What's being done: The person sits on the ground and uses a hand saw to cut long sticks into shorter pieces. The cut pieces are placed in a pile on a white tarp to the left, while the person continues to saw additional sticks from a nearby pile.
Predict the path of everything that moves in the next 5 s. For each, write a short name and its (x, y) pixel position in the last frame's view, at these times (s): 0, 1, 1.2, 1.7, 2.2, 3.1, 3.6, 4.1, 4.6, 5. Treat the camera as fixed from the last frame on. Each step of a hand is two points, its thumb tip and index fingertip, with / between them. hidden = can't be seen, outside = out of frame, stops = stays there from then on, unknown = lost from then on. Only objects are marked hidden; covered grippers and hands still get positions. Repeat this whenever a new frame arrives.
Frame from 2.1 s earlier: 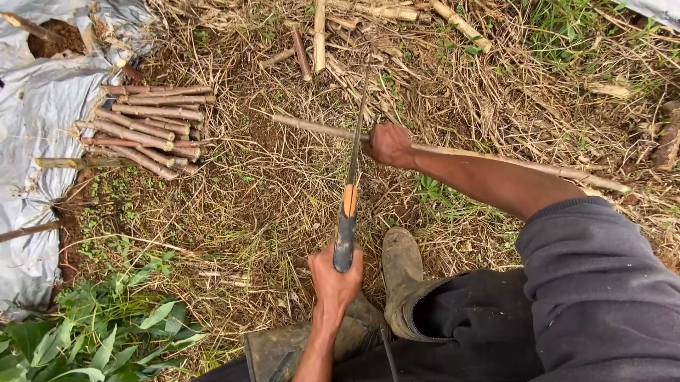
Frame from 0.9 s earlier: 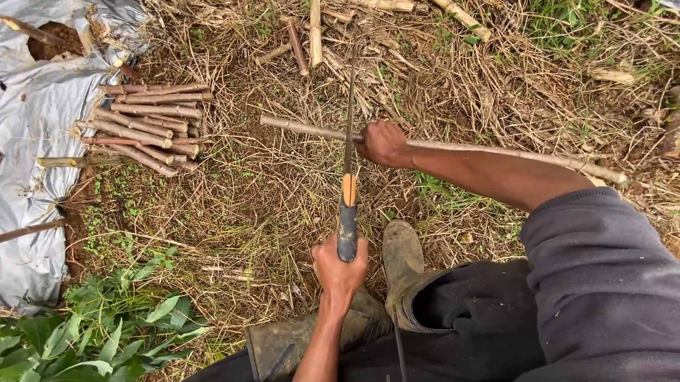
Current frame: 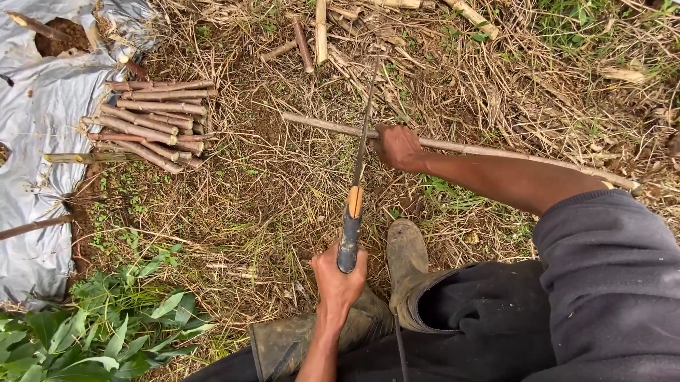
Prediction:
hand saw with orange and black handle: (358, 173) (358, 169) (351, 153) (350, 153) (346, 148) (344, 154) (350, 146) (352, 153) (349, 173) (331, 163)
long wooden stick: (462, 149) (456, 142) (437, 152) (435, 154) (440, 151) (429, 149) (436, 147) (427, 144) (430, 149) (451, 128)
left hand: (359, 255)/(357, 264) (364, 258)/(362, 268) (355, 236)/(354, 243) (357, 239)/(355, 248) (360, 235)/(357, 244) (353, 230)/(349, 243) (355, 231)/(354, 237) (356, 240)/(353, 250) (348, 255)/(345, 270) (340, 233)/(336, 250)
right hand: (373, 145)/(382, 143) (382, 129)/(384, 141) (371, 141)/(374, 155) (367, 151)/(372, 158) (361, 147)/(373, 151) (365, 144)/(368, 140) (370, 143)/(376, 146) (368, 126)/(380, 131) (379, 127)/(380, 137) (354, 131)/(362, 142)

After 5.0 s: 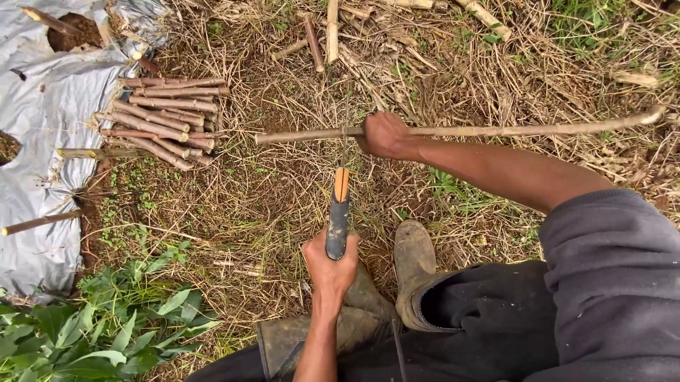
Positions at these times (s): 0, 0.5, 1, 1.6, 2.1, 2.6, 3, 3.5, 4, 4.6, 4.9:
hand saw with orange and black handle: (343, 164) (347, 168) (349, 163) (341, 158) (348, 172) (347, 169) (344, 155) (339, 176) (348, 181) (367, 179) (363, 203)
long wooden stick: (462, 132) (453, 129) (454, 138) (452, 154) (457, 135) (449, 133) (448, 136) (453, 134) (445, 167) (482, 170) (487, 169)
left hand: (350, 235)/(346, 251) (360, 250)/(361, 259) (363, 250)/(361, 252) (353, 229)/(351, 241) (361, 250)/(361, 264) (360, 252)/(359, 262) (356, 234)/(353, 245) (353, 249)/(351, 264) (356, 250)/(355, 259) (368, 240)/(366, 249) (366, 263)/(364, 275)
right hand: (364, 133)/(372, 144) (361, 128)/(369, 139) (361, 128)/(371, 136) (357, 149)/(362, 159) (366, 130)/(374, 140) (362, 129)/(370, 138) (359, 129)/(362, 139) (359, 122)/(366, 132) (374, 158)/(379, 165) (389, 157)/(394, 160) (383, 154)/(392, 166)

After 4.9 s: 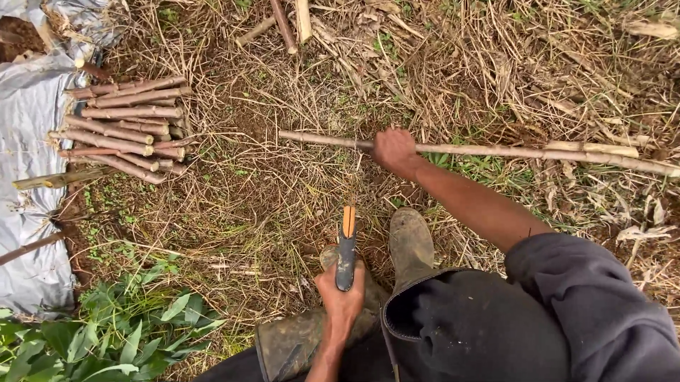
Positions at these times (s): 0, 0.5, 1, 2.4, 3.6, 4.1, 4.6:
hand saw with orange and black handle: (351, 202) (352, 201) (347, 183) (280, 198) (277, 173) (264, 174) (310, 181)
long wooden stick: (483, 150) (484, 149) (518, 145) hidden (467, 142) (452, 101) (472, 119)
short cut stick piece: hidden hidden (314, 143) (122, 109) (111, 115) stops
left hand: (358, 265)/(358, 278) (360, 268)/(357, 279) (350, 260)/(345, 274) (312, 236)/(313, 249) (316, 235)/(317, 248) (323, 237)/(325, 246) (346, 236)/(347, 248)
right hand: (370, 141)/(381, 153) (382, 149)/(388, 157) (386, 129)/(394, 137) (161, 136)/(153, 122) (380, 136)/(401, 139) (308, 133)/(339, 126) (338, 138)/(378, 138)

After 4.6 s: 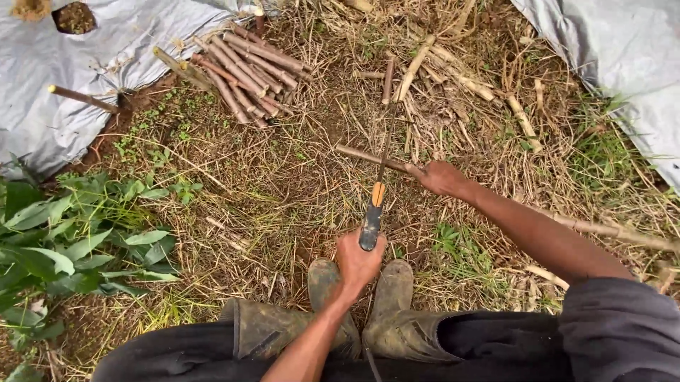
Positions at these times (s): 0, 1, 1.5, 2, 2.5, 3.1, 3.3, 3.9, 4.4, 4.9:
hand saw with orange and black handle: (379, 180) (395, 193) (396, 198) (412, 207) (412, 208) (416, 209) (415, 208) (397, 227) (410, 194) (409, 194)
long wooden stick: (510, 205) (497, 207) (512, 221) (517, 222) (515, 227) (510, 238) (511, 236) (501, 244) (512, 236) (521, 230)
left hand: (379, 237)/(376, 246) (390, 251)/(387, 262) (394, 260)/(386, 271) (408, 267)/(395, 280) (402, 274)/(397, 283) (405, 278)/(398, 287) (399, 274)/(391, 286) (382, 286)/(382, 294) (391, 248)/(384, 257) (385, 253)/(382, 262)
right hand: (409, 166)/(429, 186) (419, 173)/(431, 193) (409, 176)/(433, 196) (424, 184)/(452, 203) (423, 188)/(445, 207) (425, 194)/(443, 213) (423, 192)/(444, 213) (434, 208)/(437, 218) (439, 200)/(439, 212) (438, 195)/(443, 208)

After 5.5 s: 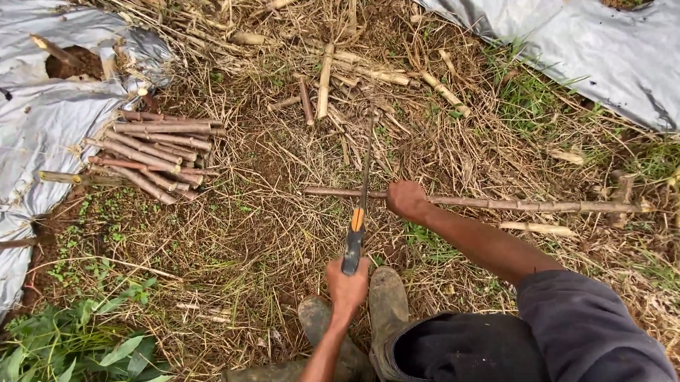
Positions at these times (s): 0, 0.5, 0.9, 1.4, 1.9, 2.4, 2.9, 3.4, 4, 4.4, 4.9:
hand saw with orange and black handle: (362, 199) (362, 202) (358, 206) (360, 216) (363, 226) (360, 212) (359, 200) (360, 200) (359, 225) (358, 208) (359, 218)
long wooden stick: (478, 203) (480, 193) (456, 189) (468, 190) (472, 204) (469, 191) (471, 199) (473, 198) (468, 192) (469, 193) (458, 196)
left hand: (363, 260)/(362, 271) (361, 267)/(359, 275) (363, 268)/(358, 279) (369, 284)/(368, 298) (371, 302)/(367, 314) (362, 282)/(360, 290) (366, 267)/(365, 274) (365, 271)/(356, 272) (367, 300)/(363, 314) (358, 275)/(356, 282) (360, 290)/(360, 297)
right hand: (391, 193)/(400, 206) (400, 188)/(404, 190) (395, 190)/(405, 195) (396, 191)/(404, 197) (395, 205)/(403, 206) (395, 191)/(400, 195) (388, 188)/(396, 204) (391, 195)/(398, 205) (385, 193)/(397, 202) (391, 195)/(395, 197) (391, 195)/(399, 202)

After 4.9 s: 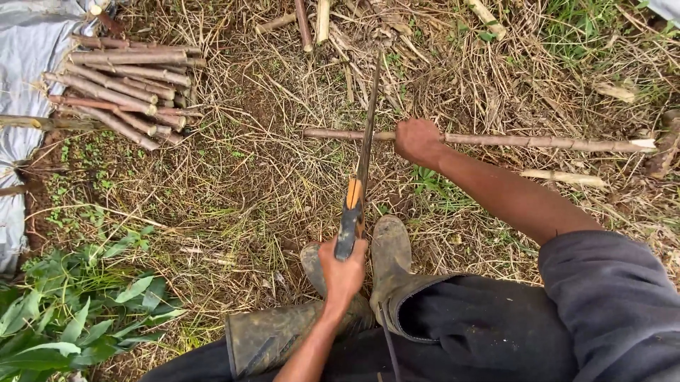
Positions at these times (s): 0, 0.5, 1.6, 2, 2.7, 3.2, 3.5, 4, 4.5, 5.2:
hand saw with orange and black handle: (362, 166) (362, 158) (364, 161) (363, 168) (363, 171) (363, 156) (372, 164) (351, 157) (268, 145) (276, 136)
long wooden stick: (480, 139) (481, 142) (490, 151) (483, 140) (465, 151) (469, 155) (476, 153) (481, 152) (466, 168) (421, 172)
short cut stick piece: hidden hidden hidden hidden hidden hidden hidden (338, 123) (335, 120) (325, 70)
left hand: (361, 243)/(361, 251) (361, 238)/(354, 238) (363, 239)/(362, 246) (362, 244)/(357, 251) (364, 244)/(362, 248) (363, 222)/(361, 227) (370, 234)/(370, 241) (353, 234)/(351, 242) (306, 209)/(299, 216) (327, 212)/(306, 208)
right hand: (402, 136)/(410, 145) (399, 142)/(409, 147) (397, 151)/(409, 154) (399, 141)/(412, 148) (397, 145)/(407, 153) (395, 145)/(403, 151) (404, 141)/(410, 145) (398, 121)/(400, 128) (352, 141)/(361, 134) (345, 88)/(339, 81)

